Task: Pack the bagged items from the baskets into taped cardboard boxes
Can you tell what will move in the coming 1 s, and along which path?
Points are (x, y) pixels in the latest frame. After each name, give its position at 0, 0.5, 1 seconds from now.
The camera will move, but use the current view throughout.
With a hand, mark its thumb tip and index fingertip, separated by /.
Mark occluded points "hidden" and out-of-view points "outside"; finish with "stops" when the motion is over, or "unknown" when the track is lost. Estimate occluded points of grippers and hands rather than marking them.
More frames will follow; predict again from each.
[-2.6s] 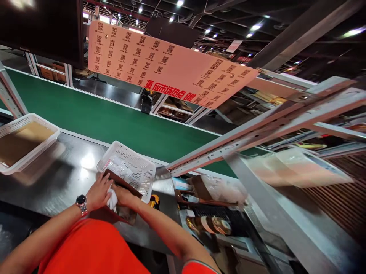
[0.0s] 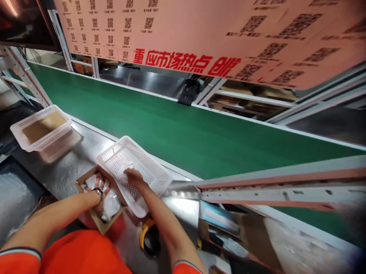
white bagged item: (129, 174) (135, 186) (122, 191)
right hand: (131, 181)/(124, 175) (135, 202)/(131, 199) (114, 193)/(116, 186)

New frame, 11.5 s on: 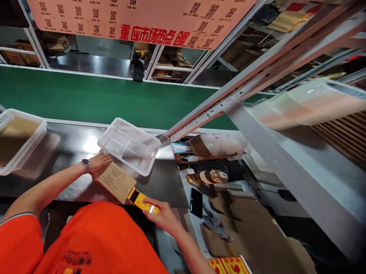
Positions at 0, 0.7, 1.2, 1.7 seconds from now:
small cardboard box: (116, 181) (76, 172) (77, 171) (77, 168)
yellow tape dispenser: (143, 203) (113, 188) (104, 181) (125, 187)
left hand: (101, 180)/(112, 162) (84, 187)/(94, 164) (83, 189)/(94, 164) (90, 182)/(79, 155)
right hand: (143, 212)/(141, 204) (116, 196)/(113, 190) (102, 187)/(101, 182) (126, 187)/(127, 182)

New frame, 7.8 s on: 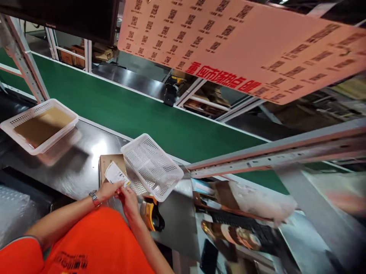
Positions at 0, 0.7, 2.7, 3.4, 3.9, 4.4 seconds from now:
small cardboard box: (112, 170) (112, 170) (112, 170) (114, 173) (114, 174) (117, 176)
white shipping label: (117, 176) (111, 184) outside (123, 225) (113, 170) (115, 171)
left hand: (124, 183)/(122, 184) (117, 192)/(117, 188) outside (113, 217)/(116, 201) (98, 167)/(100, 167) (113, 177)/(113, 161)
right hand: (122, 184)/(119, 186) (122, 196)/(120, 198) outside (130, 233)/(131, 221) (116, 173)/(122, 172) (121, 179)/(126, 181)

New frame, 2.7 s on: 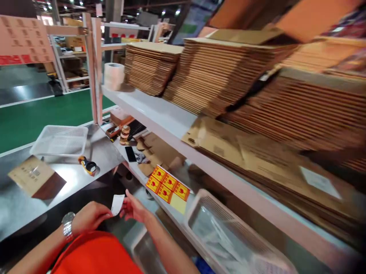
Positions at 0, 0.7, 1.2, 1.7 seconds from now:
small cardboard box: (37, 178) (40, 175) (49, 177) (59, 176)
white shipping label: (118, 204) (54, 193) (33, 174) (40, 174)
left hand: (112, 215)/(114, 223) (25, 195)/(27, 185) (6, 184)/(12, 182) (40, 178)/(33, 169)
right hand: (125, 190)/(120, 203) (56, 191)/(61, 185) (34, 173)/(43, 168) (48, 173)/(53, 170)

